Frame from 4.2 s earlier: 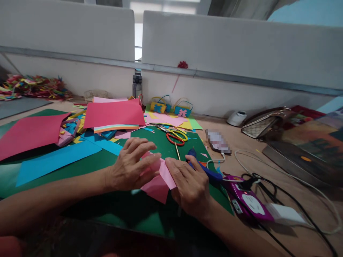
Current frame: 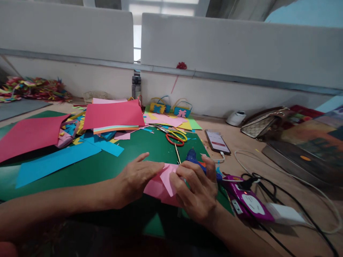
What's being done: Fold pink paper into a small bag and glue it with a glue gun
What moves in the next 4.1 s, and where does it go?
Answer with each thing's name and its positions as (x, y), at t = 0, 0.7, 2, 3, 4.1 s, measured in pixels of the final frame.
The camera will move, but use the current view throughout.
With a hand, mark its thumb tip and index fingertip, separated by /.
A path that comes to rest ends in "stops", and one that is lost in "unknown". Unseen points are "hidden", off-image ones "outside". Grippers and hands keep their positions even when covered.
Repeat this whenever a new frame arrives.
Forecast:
folded pink paper: (163, 184) (161, 184) (152, 187) (151, 184) (150, 182)
left hand: (151, 175)/(166, 170) (153, 173)/(163, 171) (152, 164)/(160, 164) (158, 174)/(159, 168) (162, 182)/(163, 175)
right hand: (178, 181)/(170, 178) (175, 183)/(167, 178) (170, 168)/(170, 176) (170, 169)/(171, 181) (168, 170)/(167, 181)

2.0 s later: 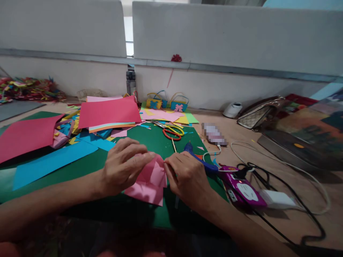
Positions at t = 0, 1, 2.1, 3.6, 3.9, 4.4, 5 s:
left hand: (148, 159)/(155, 158) (154, 168)/(155, 162) (158, 176)/(159, 169) (154, 163)/(149, 176) (148, 168)/(158, 169) (151, 170)/(155, 174) (150, 159)/(154, 153)
right hand: (166, 162)/(166, 170) (167, 163)/(167, 174) (164, 164)/(164, 175) (163, 165)/(164, 176) (166, 163)/(166, 174) (161, 169)/(161, 178) (163, 174)/(158, 166)

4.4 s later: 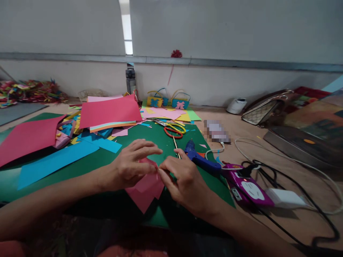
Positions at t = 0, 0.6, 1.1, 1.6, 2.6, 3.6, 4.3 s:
folded pink paper: (146, 184) (149, 183) (150, 185) (148, 184) (153, 185) (154, 189) (156, 200)
left hand: (151, 169)/(154, 173) (149, 158)/(153, 152) (147, 162)/(152, 167) (149, 164)/(152, 170) (149, 169)/(158, 171) (149, 166)/(155, 168) (150, 168)/(159, 171)
right hand: (161, 167)/(161, 177) (163, 172)/(158, 164) (167, 176)/(158, 171) (165, 175)/(156, 172) (170, 174)/(159, 174) (167, 188)/(164, 172) (157, 186)/(162, 175)

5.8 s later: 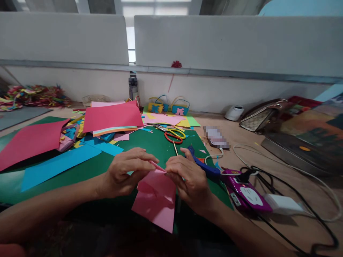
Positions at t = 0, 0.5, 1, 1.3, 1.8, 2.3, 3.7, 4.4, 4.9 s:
folded pink paper: (155, 196) (152, 194) (152, 196) (153, 197) (154, 197) (149, 197) (160, 191) (154, 192) (153, 194)
left hand: (149, 171)/(155, 172) (155, 175)/(153, 168) (155, 174)/(154, 175) (155, 174)/(154, 172) (156, 173)/(151, 177) (154, 172)/(149, 178) (153, 171)/(148, 174) (153, 169)/(150, 176) (152, 171)/(151, 177)
right hand: (168, 170)/(166, 176) (168, 169)/(166, 176) (162, 173)/(162, 176) (163, 172)/(164, 176) (163, 172)/(165, 177) (163, 172)/(162, 177) (168, 168)/(165, 173) (167, 170)/(165, 175) (167, 171)/(166, 179)

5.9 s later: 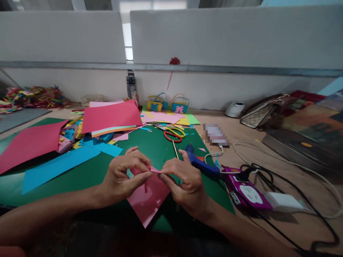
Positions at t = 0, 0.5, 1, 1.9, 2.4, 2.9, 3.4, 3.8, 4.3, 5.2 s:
folded pink paper: (147, 195) (147, 196) (148, 198) (150, 195) (148, 198) (153, 190) (154, 186) (154, 188) (149, 191) (150, 188)
left hand: (152, 172)/(147, 177) (151, 171)/(147, 177) (151, 173)/(151, 179) (152, 170)/(156, 166) (149, 166)/(149, 172) (152, 171)/(154, 176) (146, 169)/(150, 177) (151, 172)/(155, 164) (151, 171)/(153, 176) (151, 169)/(153, 174)
right hand: (160, 172)/(162, 179) (158, 171)/(160, 179) (154, 174)/(156, 177) (156, 171)/(156, 179) (163, 169)/(161, 176) (162, 173)/(156, 176) (162, 172)/(156, 174) (166, 166)/(162, 172) (161, 175)/(155, 178) (168, 171)/(159, 172)

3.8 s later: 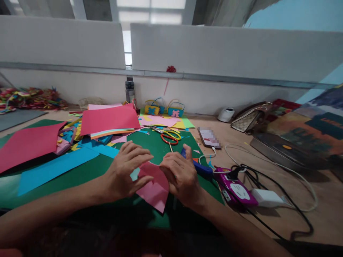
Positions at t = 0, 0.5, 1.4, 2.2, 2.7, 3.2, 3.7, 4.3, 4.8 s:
folded pink paper: (153, 186) (148, 189) (149, 186) (151, 189) (151, 190) (152, 179) (153, 178) (149, 187) (147, 183)
blue glue gun: (194, 163) (194, 163) (194, 163) (194, 163) (194, 163) (194, 163) (194, 163) (188, 160) (197, 152)
left hand: (150, 170)/(154, 163) (150, 170)/(152, 175) (150, 168)/(152, 173) (150, 168)/(151, 174) (151, 169)/(151, 173) (145, 161)/(146, 154) (150, 165)/(147, 162) (149, 166)/(145, 170) (149, 163)/(143, 167)
right hand: (164, 165)/(160, 171) (159, 174)/(153, 176) (166, 170)/(157, 171) (166, 171)/(161, 176) (165, 170)/(162, 176) (167, 163)/(165, 169) (168, 165)/(163, 169) (194, 168)/(191, 161) (208, 160)/(196, 147)

